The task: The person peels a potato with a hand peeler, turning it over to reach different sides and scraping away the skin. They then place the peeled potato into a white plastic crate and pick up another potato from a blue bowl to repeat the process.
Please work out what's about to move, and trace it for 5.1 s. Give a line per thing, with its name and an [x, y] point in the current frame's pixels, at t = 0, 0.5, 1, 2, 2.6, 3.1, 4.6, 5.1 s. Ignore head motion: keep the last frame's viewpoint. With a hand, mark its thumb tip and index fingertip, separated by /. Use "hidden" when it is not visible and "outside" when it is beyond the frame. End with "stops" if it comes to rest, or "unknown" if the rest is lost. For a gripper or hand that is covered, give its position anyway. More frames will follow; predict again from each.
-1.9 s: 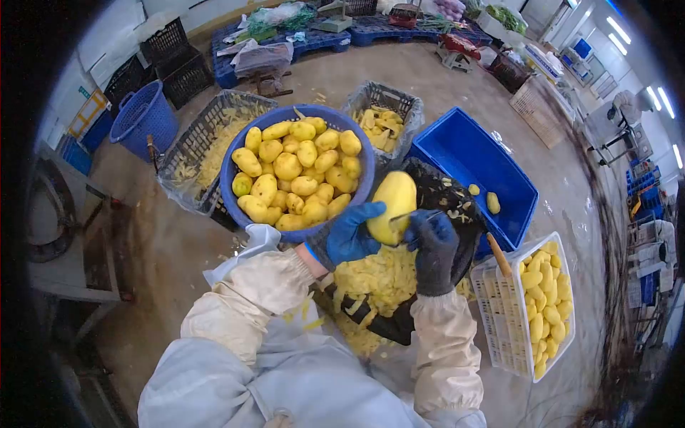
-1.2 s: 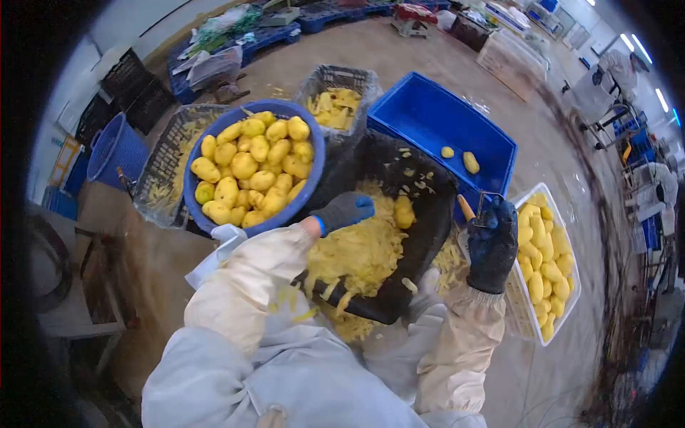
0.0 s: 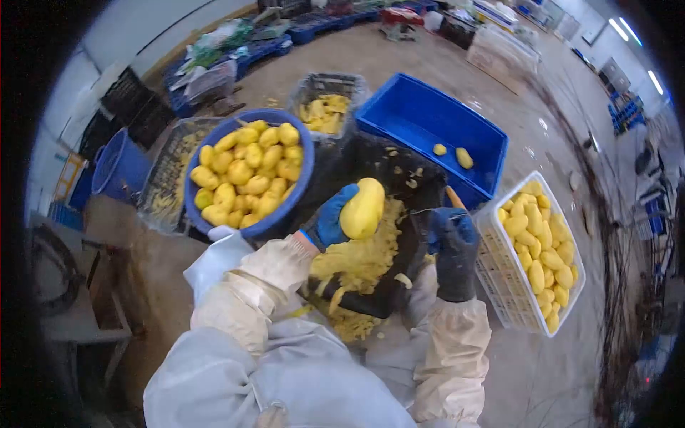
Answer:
large yellow potato: [363, 209] [307, 177] [295, 189] [304, 203] [285, 198] [297, 190] [299, 198] [287, 188]
metal hand peeler: [421, 220] [333, 182] [353, 162] [363, 175] [369, 162] [319, 187] [304, 195] [296, 205]
left hand: [354, 184]/[374, 191] [299, 158]/[325, 156] [289, 168]/[315, 165] [312, 225]/[317, 180] [279, 190]/[310, 176] [292, 178]/[311, 174] [298, 185]/[318, 176] [295, 178]/[320, 179]
right hand: [436, 218]/[434, 215] [357, 177]/[357, 177] [345, 168]/[345, 170] [360, 166]/[361, 172] [379, 158]/[376, 161] [331, 175]/[331, 179] [314, 188]/[314, 194] [315, 192]/[316, 194]

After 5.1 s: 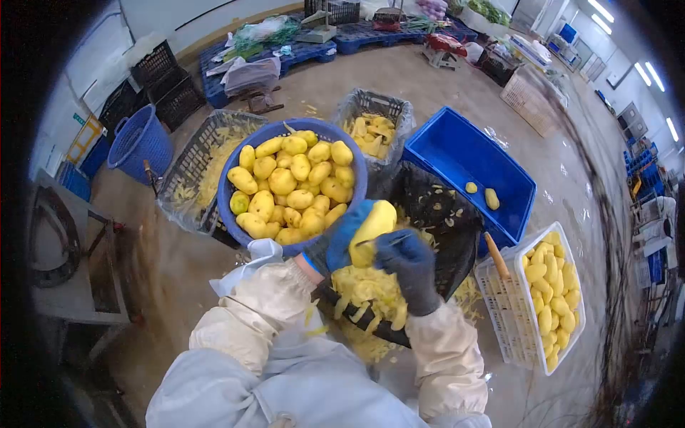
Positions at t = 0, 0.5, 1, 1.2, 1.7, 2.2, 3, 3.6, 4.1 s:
large yellow potato: [372, 230] [391, 248] [386, 248] [365, 225] [376, 251] [363, 216] [376, 226] [381, 226] [375, 220]
metal hand peeler: [371, 245] [445, 220] [447, 219] [363, 261] [416, 222] [424, 215] [388, 240] [389, 240] [388, 231]
left hand: [380, 221]/[400, 223] [399, 270]/[403, 219] [391, 257]/[398, 214] [357, 206]/[382, 210] [376, 223]/[398, 232] [356, 195]/[373, 194] [372, 208]/[398, 212] [377, 207]/[402, 208] [370, 204]/[387, 200]
right hand: [394, 236]/[393, 236] [446, 219]/[440, 221] [448, 218]/[444, 221] [387, 251]/[386, 248] [426, 222]/[424, 223] [426, 218]/[423, 221] [416, 227]/[412, 229] [413, 232]/[411, 232] [412, 227]/[411, 225]

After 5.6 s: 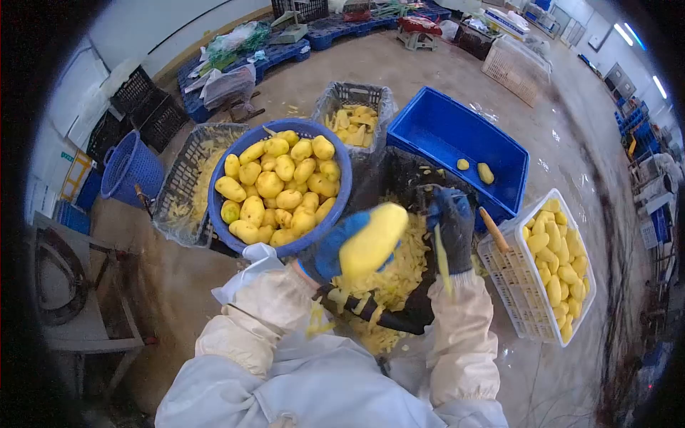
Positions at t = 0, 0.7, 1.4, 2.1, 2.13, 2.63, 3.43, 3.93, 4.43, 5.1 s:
large yellow potato: [374, 241] [368, 243] [367, 227] [363, 228] [362, 227] [373, 247] [468, 171] stops
metal hand peeler: [430, 198] [407, 209] [361, 244] [428, 200] [423, 204] [425, 214] [467, 219] [446, 211] [393, 216] [378, 199]
smaller yellow potato: [301, 150] [301, 150] [301, 150] [301, 150] [301, 150] [301, 150] [301, 150] [299, 152] [337, 195] [346, 222]
left hand: [359, 210]/[393, 218] [375, 240]/[388, 210] [360, 232]/[381, 211] [348, 202]/[388, 214] [346, 200]/[386, 212] [370, 228]/[393, 232] [334, 161]/[325, 149] [313, 172]/[308, 161] [324, 179]/[345, 177] [341, 195]/[367, 202]
right hand: [439, 198]/[435, 199] [427, 208]/[424, 212] [384, 229]/[384, 234] [442, 198]/[435, 199] [439, 200]/[432, 202] [436, 206]/[435, 213] [483, 220]/[478, 215] [465, 213]/[455, 213] [411, 210]/[408, 211] [394, 195]/[390, 198]

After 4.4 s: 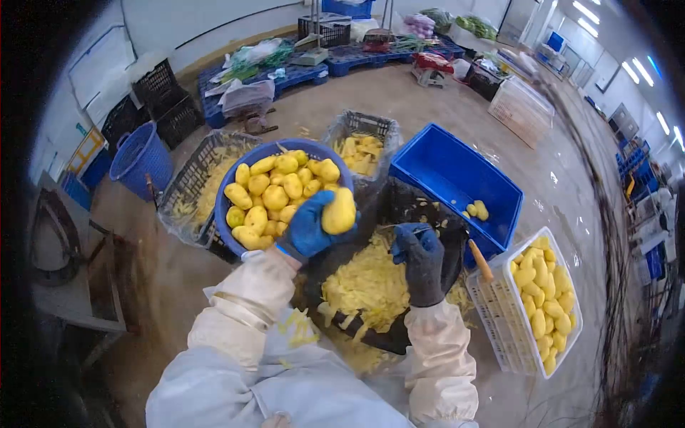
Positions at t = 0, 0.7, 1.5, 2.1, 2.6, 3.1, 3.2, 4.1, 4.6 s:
metal hand peeler: [387, 234] [375, 218] [370, 231] [397, 218] [344, 247] [359, 242] [391, 227] [414, 224] [403, 228]
smaller yellow potato: [339, 211] [334, 231] [336, 221] [345, 231] [349, 224] [341, 222] [347, 239] [364, 252] [356, 235]
left hand: [330, 195]/[349, 196] [343, 211]/[365, 220] [338, 204]/[366, 213] [348, 215]/[373, 224] [350, 215]/[367, 220] [342, 207]/[366, 214] [356, 222]/[377, 231] [369, 236]/[386, 245] [350, 220]/[372, 226]
right hand: [403, 229]/[401, 231] [390, 217]/[387, 219] [381, 229]/[380, 229] [402, 217]/[403, 221] [352, 245]/[357, 240] [366, 242]/[369, 239] [394, 227]/[393, 229] [423, 220]/[419, 223] [412, 226]/[409, 225]

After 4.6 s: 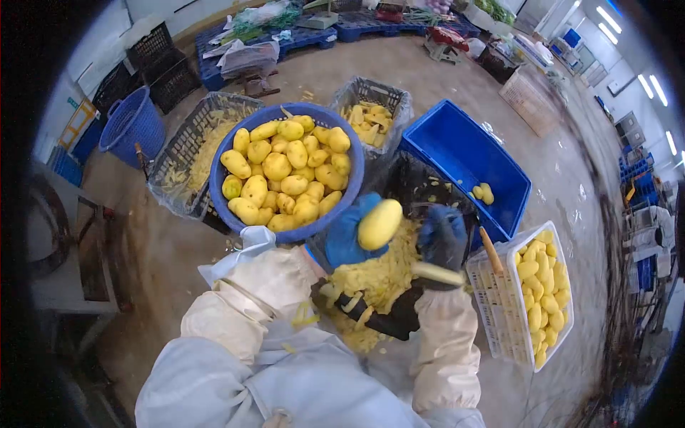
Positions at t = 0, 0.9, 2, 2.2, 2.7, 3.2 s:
metal hand peeler: [425, 215] [389, 229] [437, 209] [409, 219] [423, 218] [428, 220]
smaller yellow potato: [380, 224] [375, 216] [380, 224] [381, 232] [394, 241] [397, 234]
left hand: [368, 201]/[391, 209] [373, 200]/[394, 203] [374, 204]/[396, 216] [378, 206]/[400, 219] [400, 249]/[417, 230] [398, 258]/[410, 206]
right hand: [435, 214]/[432, 212] [395, 231]/[398, 225] [448, 208]/[445, 207] [421, 219]/[420, 218] [432, 218]/[427, 222] [433, 220]/[427, 225]

